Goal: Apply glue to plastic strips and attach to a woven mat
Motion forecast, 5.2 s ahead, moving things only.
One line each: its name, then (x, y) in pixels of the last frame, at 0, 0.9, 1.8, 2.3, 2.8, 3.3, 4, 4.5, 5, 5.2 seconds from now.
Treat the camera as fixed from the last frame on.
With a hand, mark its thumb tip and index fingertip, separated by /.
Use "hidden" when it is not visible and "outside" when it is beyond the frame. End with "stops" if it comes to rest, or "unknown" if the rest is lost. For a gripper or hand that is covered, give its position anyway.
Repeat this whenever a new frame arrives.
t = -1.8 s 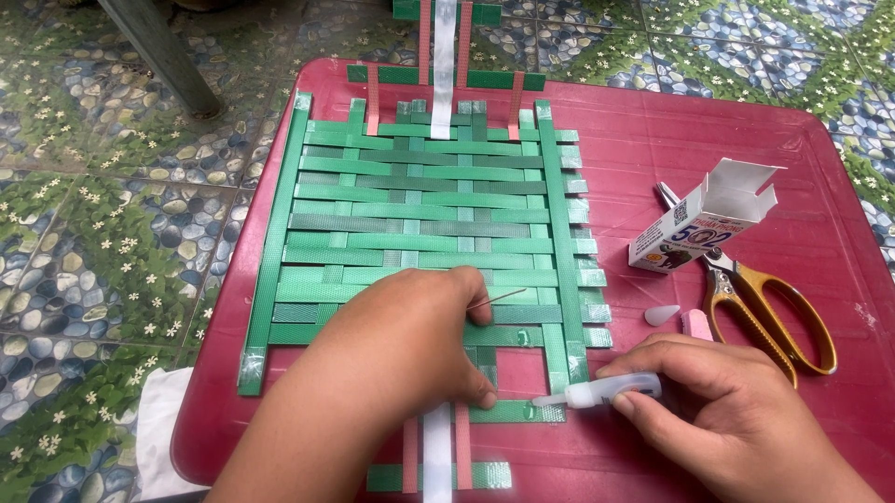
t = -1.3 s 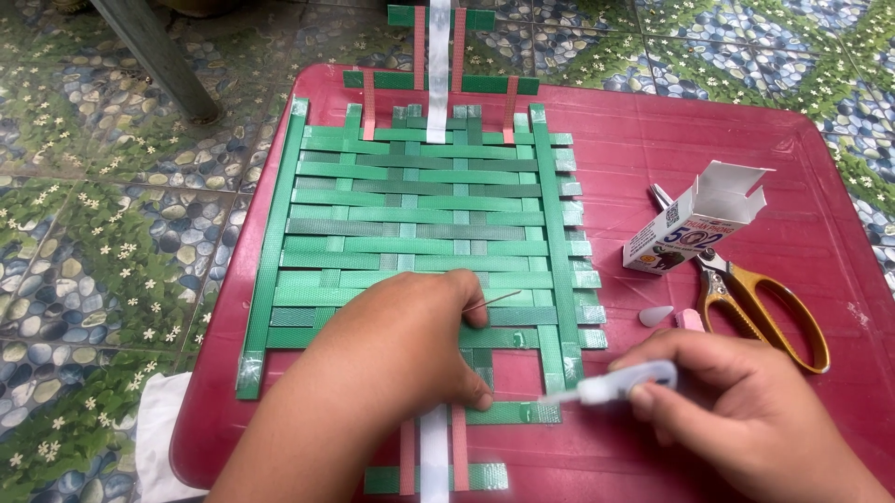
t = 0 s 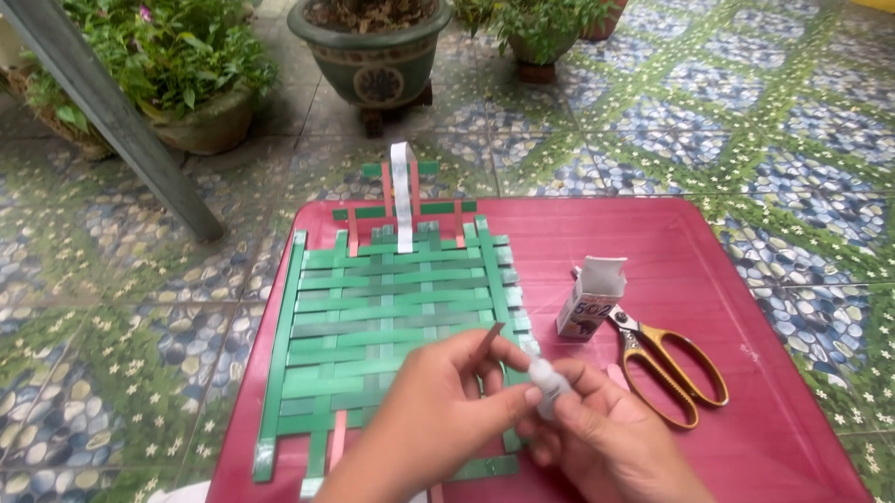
small translucent glue bottle: (551, 387) (537, 371) (564, 404) (568, 411) (563, 404) (570, 395) (607, 266) (594, 276) (603, 274) (604, 270)
pointed translucent glue cap: hidden (592, 373) (642, 372) (609, 404) (598, 399) (606, 376) (627, 245) (628, 250) stops
long pink plastic strip: (481, 349) (494, 357) hidden hidden hidden hidden (447, 320) (446, 318) stops
left hand: (537, 397)/(532, 373) (562, 396)/(556, 383) (579, 421)/(589, 422) (587, 430)/(590, 430) (576, 422)/(588, 392) (592, 419)/(597, 387) (500, 324)/(505, 324) (495, 320)/(502, 325) stops
right hand: (559, 401)/(546, 383) (596, 392)/(593, 367) (652, 387)/(631, 368) (612, 413)/(589, 395) (594, 409)/(583, 383) (593, 398)/(571, 378) (620, 250)/(608, 251) (612, 260)/(593, 254) (600, 272)/(606, 279) (600, 274)/(623, 240)

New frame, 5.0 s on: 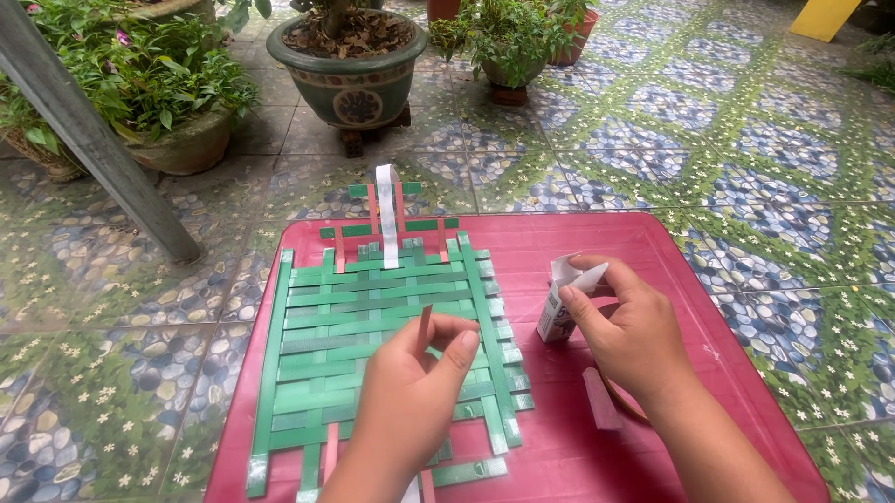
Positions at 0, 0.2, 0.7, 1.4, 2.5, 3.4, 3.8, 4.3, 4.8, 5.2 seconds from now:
long pink plastic strip: (424, 335) (422, 334) (421, 344) (486, 407) (469, 449) (468, 455) stops
left hand: (469, 336)/(476, 339) (467, 336)/(476, 336) (461, 334)/(489, 334) (496, 360)/(555, 363) (429, 408)/(443, 400) (433, 415)/(448, 403) stops
right hand: (566, 290)/(572, 296) (566, 292)/(586, 260) (571, 298)/(605, 245) (513, 471)/(494, 455) outside/(479, 479) outside/(473, 488) outside/(474, 492) outside/(474, 496) outside/(472, 498) outside

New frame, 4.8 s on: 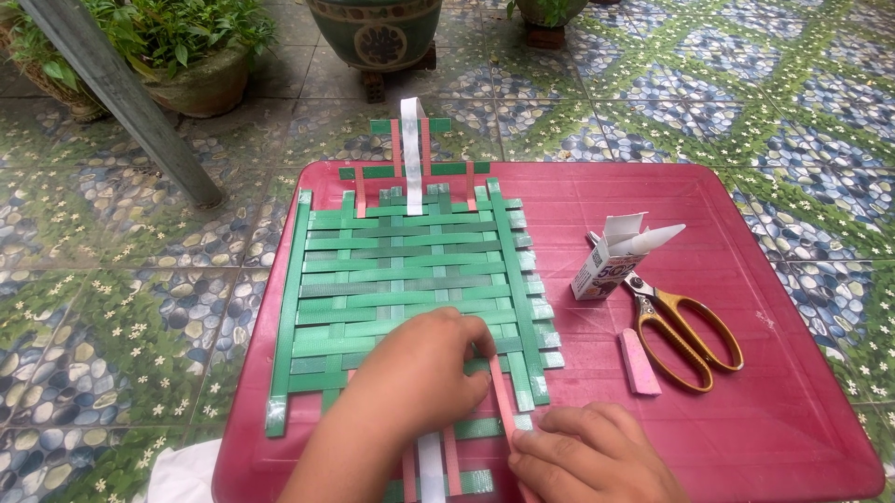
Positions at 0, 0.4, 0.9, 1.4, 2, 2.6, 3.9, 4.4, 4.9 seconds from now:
left hand: (474, 376)/(489, 362) (476, 376)/(487, 362) (476, 375)/(489, 363) (474, 376)/(489, 364) (498, 383)/(487, 364) stops
right hand: (515, 477)/(509, 460) (516, 483)/(509, 467) (519, 485)/(510, 469) (516, 485)/(508, 469) (515, 484)/(507, 467) (515, 484)/(507, 467) (514, 488)/(505, 468) (513, 495)/(497, 469) (539, 453)/(504, 396)

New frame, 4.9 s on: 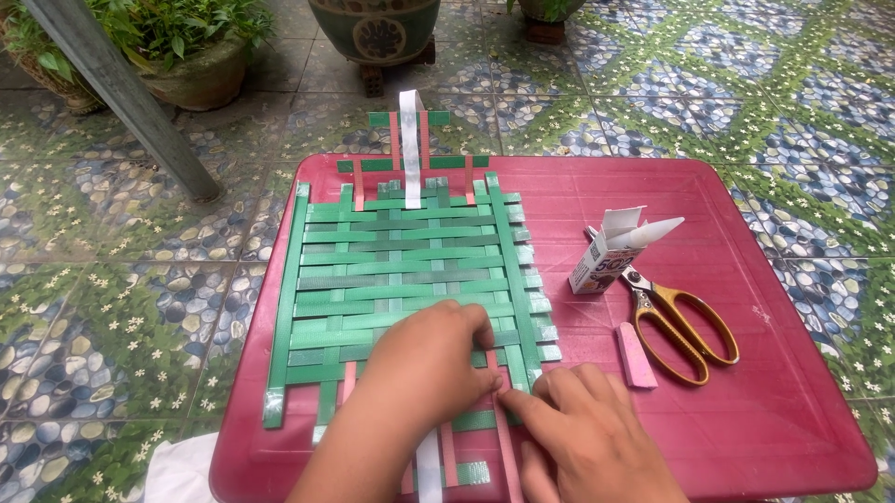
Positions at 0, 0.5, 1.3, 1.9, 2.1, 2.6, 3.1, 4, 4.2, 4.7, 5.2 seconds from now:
long pink plastic strip: (503, 426) (505, 427) (506, 429) (509, 431) (510, 433) (512, 435) (512, 427) (518, 433) (512, 439) (518, 464) (516, 464)
left hand: (497, 379)/(484, 355) (495, 373)/(486, 353) (487, 375)/(489, 353) (490, 378)/(485, 360) (490, 381)/(486, 356) (492, 380)/(487, 353) (474, 373)/(470, 353) (434, 381)/(434, 365) (434, 384)/(432, 368) (464, 461)/(452, 406) (484, 487)/(479, 420)
right hand: (536, 447)/(502, 390) (530, 412)/(501, 360) (528, 410)/(503, 367) (530, 397)/(517, 376) (538, 396)/(521, 378) (539, 385)/(514, 368) (533, 385)/(507, 364) (519, 390)/(508, 366) (506, 400)/(501, 368) (526, 409)/(504, 379) (513, 416)/(500, 372)

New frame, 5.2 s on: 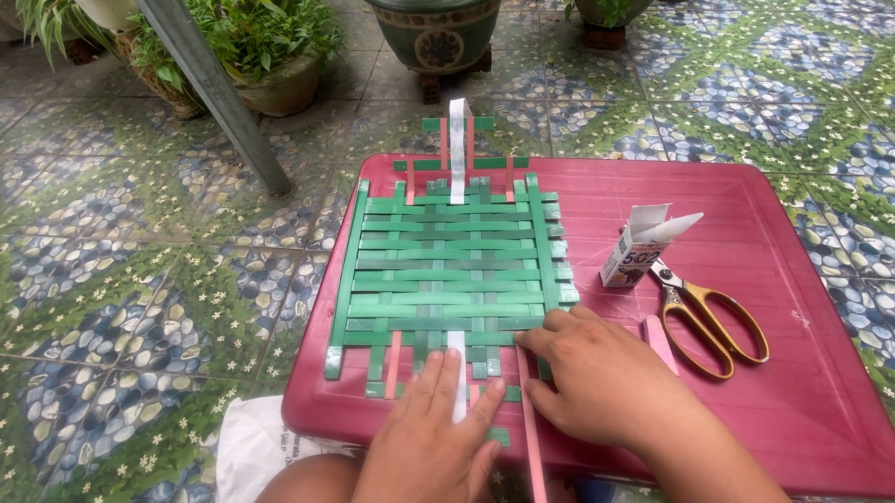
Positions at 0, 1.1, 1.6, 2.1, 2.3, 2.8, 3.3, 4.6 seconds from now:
left hand: (500, 443)/(500, 383) (502, 443)/(500, 382) (496, 447)/(499, 382) (499, 440)/(504, 383) (499, 442)/(506, 383) (494, 431)/(508, 389) (500, 430)/(507, 402) (519, 406)/(499, 405)
right hand: (530, 379)/(523, 342) (524, 393)/(522, 341) (525, 396)/(525, 344) (526, 393)/(522, 343) (527, 392)/(523, 344) (534, 388)/(523, 347) (533, 390)/(526, 350) (557, 376)/(534, 360)

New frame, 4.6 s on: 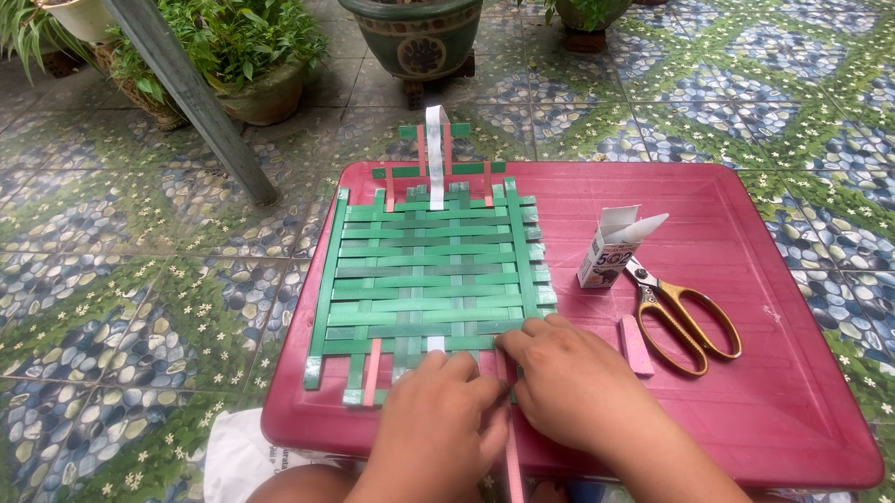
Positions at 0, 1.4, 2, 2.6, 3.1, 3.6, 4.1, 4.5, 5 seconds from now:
long pink plastic strip: (510, 436) (508, 413) (505, 412) (504, 412) (506, 416) (507, 431) stops
left hand: (498, 410)/(479, 410) (460, 357)/(484, 354) (487, 356)/(485, 340) (485, 358)/(489, 345) (486, 359)/(484, 344) (488, 369)/(484, 369) (483, 362)/(483, 363) (491, 373)/(495, 372) (493, 382)/(489, 361)
right hand: (536, 379)/(514, 363) (506, 393)/(515, 362) (504, 392)/(514, 370) (500, 389)/(513, 366) (502, 387)/(501, 347) (507, 389)/(518, 366) (512, 391)/(508, 348) (506, 387)/(509, 344) (508, 406)/(510, 348)

